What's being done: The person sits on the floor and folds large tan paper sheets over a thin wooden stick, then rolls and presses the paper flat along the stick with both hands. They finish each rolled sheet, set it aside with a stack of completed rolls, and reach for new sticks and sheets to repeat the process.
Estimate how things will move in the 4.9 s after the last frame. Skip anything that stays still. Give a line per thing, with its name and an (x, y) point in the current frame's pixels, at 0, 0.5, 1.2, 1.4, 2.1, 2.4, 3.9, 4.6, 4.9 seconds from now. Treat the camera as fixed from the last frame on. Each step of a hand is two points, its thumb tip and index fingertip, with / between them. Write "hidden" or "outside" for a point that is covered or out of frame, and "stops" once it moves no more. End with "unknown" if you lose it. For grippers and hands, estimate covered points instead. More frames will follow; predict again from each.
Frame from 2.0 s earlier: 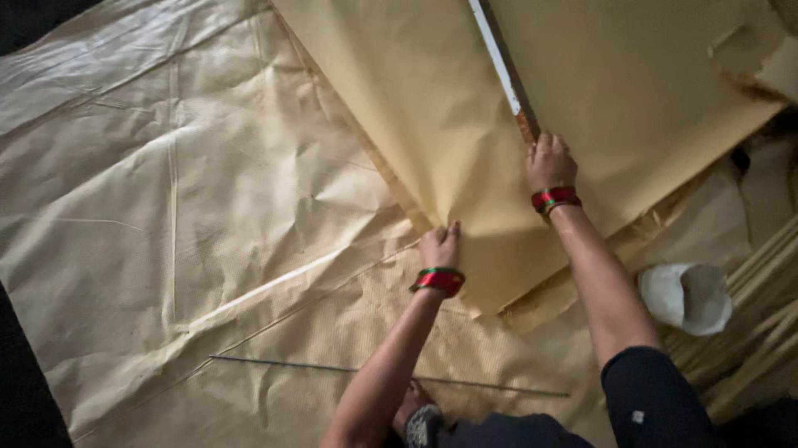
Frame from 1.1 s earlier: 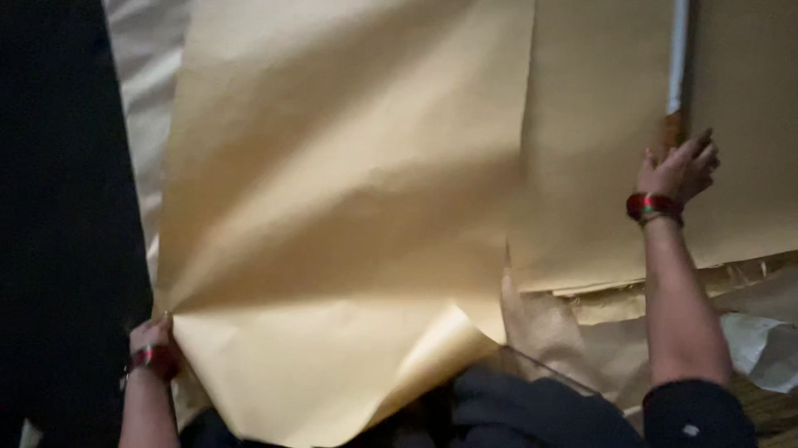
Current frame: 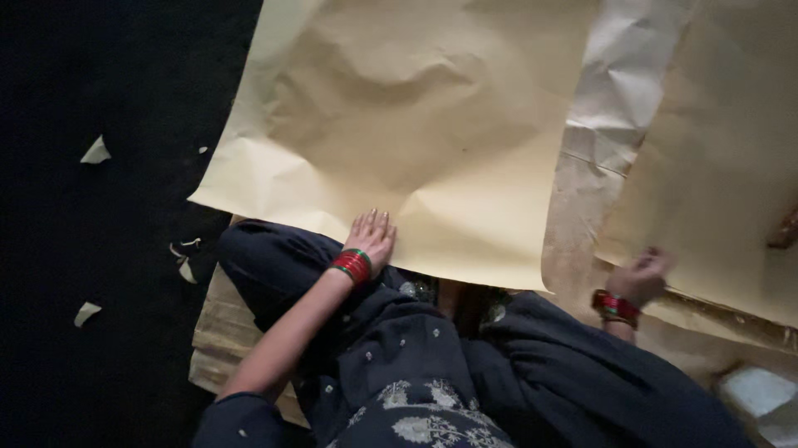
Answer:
large tan paper sheet: (405, 137) (395, 147) (401, 106) (399, 77) (472, 277) (471, 274) (497, 59) (463, 106) (461, 100)
thin dark rolling stick: hidden (731, 150) (708, 103) (719, 94) (561, 26) (456, 151) hidden (441, 191) (434, 190)
left hand: (381, 245)/(389, 219) (398, 263)/(409, 226) (426, 255)/(437, 226) (398, 233)/(403, 221) outside outside outside (366, 210)/(371, 187) (359, 196)/(359, 188)
right hand: (645, 251)/(647, 247) (674, 239)/(681, 236) (656, 219)/(658, 217) (665, 215)/(666, 211) (577, 45)/(561, 45) (476, 136)/(458, 136) (502, 255)/(524, 224) (523, 251)/(538, 220) (547, 233)/(543, 210)

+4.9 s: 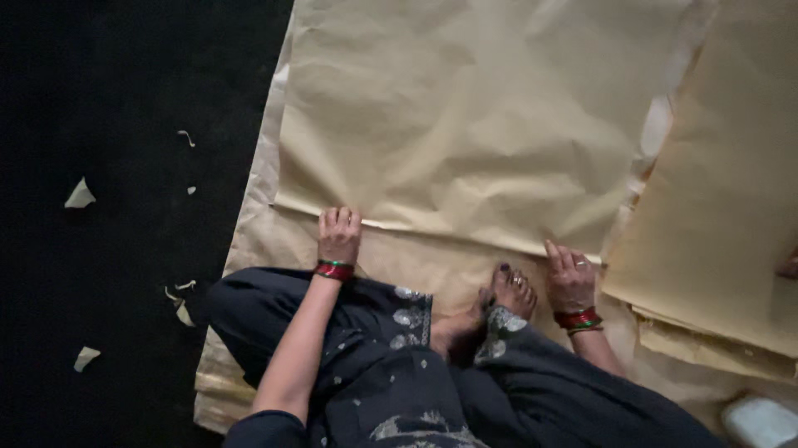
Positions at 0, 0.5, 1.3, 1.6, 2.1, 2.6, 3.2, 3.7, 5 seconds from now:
large tan paper sheet: (461, 124) (463, 103) (463, 106) (461, 105) (468, 80) (472, 74) (482, 91) (470, 46) (450, 123)
left hand: (356, 224)/(356, 216) (373, 198)/(367, 185) (396, 198)/(368, 168) (398, 190)/(369, 158) (405, 159)/(394, 145) (413, 168)/(410, 170) (449, 137)/(452, 105) (438, 173)/(426, 161) (409, 201)/(404, 180)
right hand: (554, 257)/(549, 235) (542, 230)/(562, 200) (520, 239)/(555, 212) (513, 220)/(554, 191) (518, 175)/(563, 145) (524, 204)/(549, 181) (559, 78)/(544, 38) (461, 13)/outside (461, 206)/(468, 203)

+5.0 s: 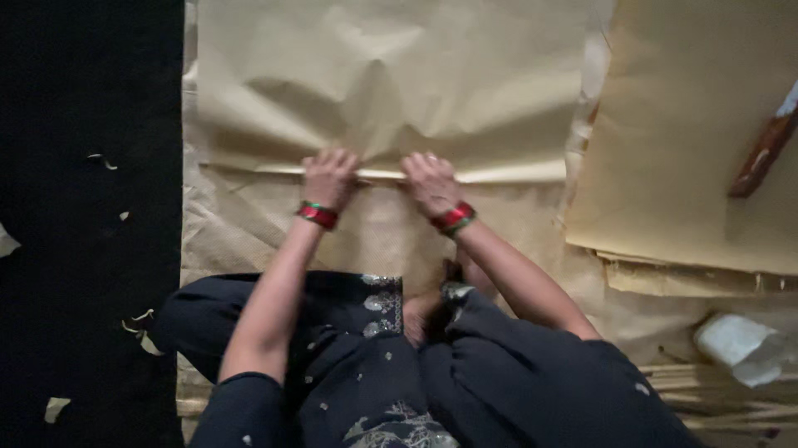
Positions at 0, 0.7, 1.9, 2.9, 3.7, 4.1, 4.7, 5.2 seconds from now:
large tan paper sheet: (389, 93) (390, 112) (398, 117) (381, 134) (395, 128) (400, 124) (383, 134) (382, 136)
left hand: (363, 184)/(352, 163) (353, 192)/(341, 181) (327, 185)/(321, 180) (305, 191)/(295, 186) (274, 197)/(249, 192) (278, 195)/(251, 192) (309, 205)/(288, 196) (380, 200)/(371, 191)
right hand: (417, 179)/(423, 175) (433, 190)/(434, 186) (435, 189)/(432, 182) (476, 194)/(482, 190) (496, 189)/(513, 183) (486, 191)/(504, 184) (486, 195)/(492, 190) (420, 200)/(414, 193)

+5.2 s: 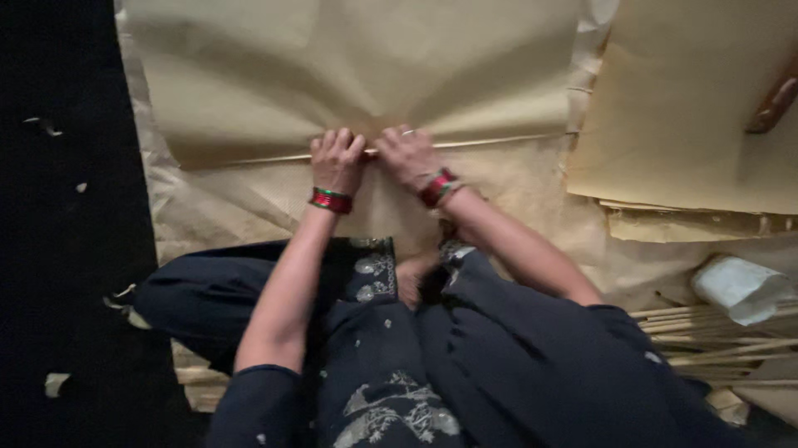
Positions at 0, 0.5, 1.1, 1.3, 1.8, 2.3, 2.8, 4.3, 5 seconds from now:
large tan paper sheet: (362, 77) (387, 70) (386, 78) (381, 81) (375, 76) (380, 61) (359, 100) (360, 97) (349, 107)
thin dark rolling stick: hidden hidden (391, 145) (388, 147) (382, 136) hidden hidden hidden (356, 140)
left hand: (365, 152)/(354, 143) (263, 156)/(247, 146) (258, 152)/(249, 147) (265, 154)/(242, 136) (285, 129)/(220, 118) (366, 123)/(359, 115) (368, 164)/(358, 155) (373, 113)/(370, 108) (377, 126)/(360, 110)
right hand: (409, 150)/(401, 142) (517, 140)/(527, 131) (516, 133)/(536, 116) (486, 146)/(540, 115) (476, 117)/(542, 95) (483, 86)/(553, 63) (396, 128)/(431, 82) (397, 62)/(439, 10) (534, 76)/(579, 83)

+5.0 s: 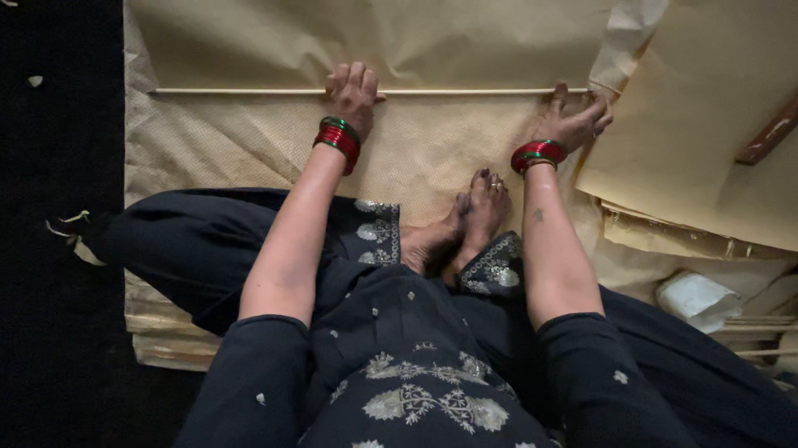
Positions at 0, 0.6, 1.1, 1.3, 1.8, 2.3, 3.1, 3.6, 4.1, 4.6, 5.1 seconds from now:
large tan paper sheet: (372, 52) (386, 38) (384, 4) (399, 63) (393, 34) (367, 66) (388, 75) (391, 104) (394, 82) (393, 104) (400, 112)
thin dark rolling stick: (372, 92) (383, 116) (391, 135) (394, 142) (397, 96) hidden hidden hidden hidden (399, 116) (399, 120)
left hand: (398, 81)/(385, 58) (391, 79)/(387, 58) (399, 58)/(379, 31) (397, 125)/(390, 106) (389, 90)/(377, 65) (377, 120)/(358, 102) (386, 115)/(373, 99) (393, 119)/(384, 102) (399, 95)/(386, 64) (338, 112)/(340, 89) (200, 95)/(200, 91)
right hand: (570, 61)/(612, 78) (425, 43)/outside outside (402, 76)/(443, 31) (410, 11)/outside (431, 65)/(475, 29) (431, 49)/(481, 1) (412, 82)/(457, 37) (412, 36)/outside (333, 70)/(364, 16) (302, 88)/(317, 30)

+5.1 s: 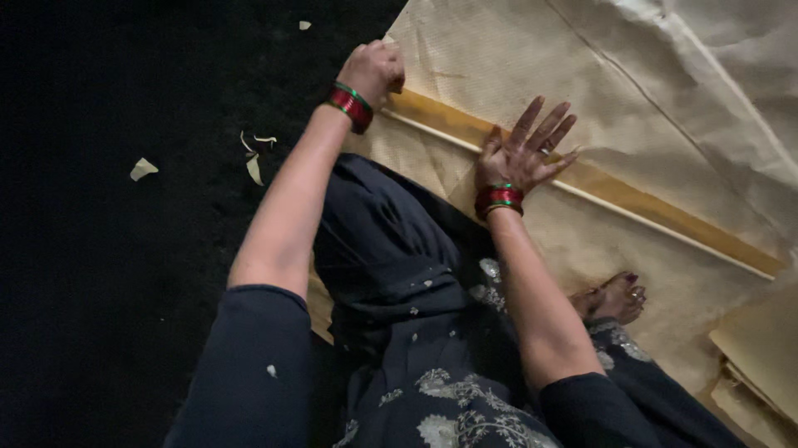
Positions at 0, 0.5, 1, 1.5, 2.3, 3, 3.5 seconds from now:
large tan paper sheet: (574, 180) (566, 179) (562, 182) (568, 187) (570, 130) (507, 180) (534, 124)
thin dark rolling stick: (567, 186) (565, 190) (561, 189) hidden hidden (505, 181) (534, 124)
torn tan paper corner scrap: hidden (389, 84) (306, 75) (201, 97) stops
left hand: (400, 80)/(404, 78) (389, 87)/(393, 83) (278, 65)/(279, 50) (467, 134)/(447, 106) unknown
right hand: (494, 117)/(545, 77) (495, 129)/(541, 94) (489, 126)/(536, 96) (516, 125)/(566, 96) (653, 96)/(709, 87) (677, 187)/(752, 182) (694, 116)/(732, 117)

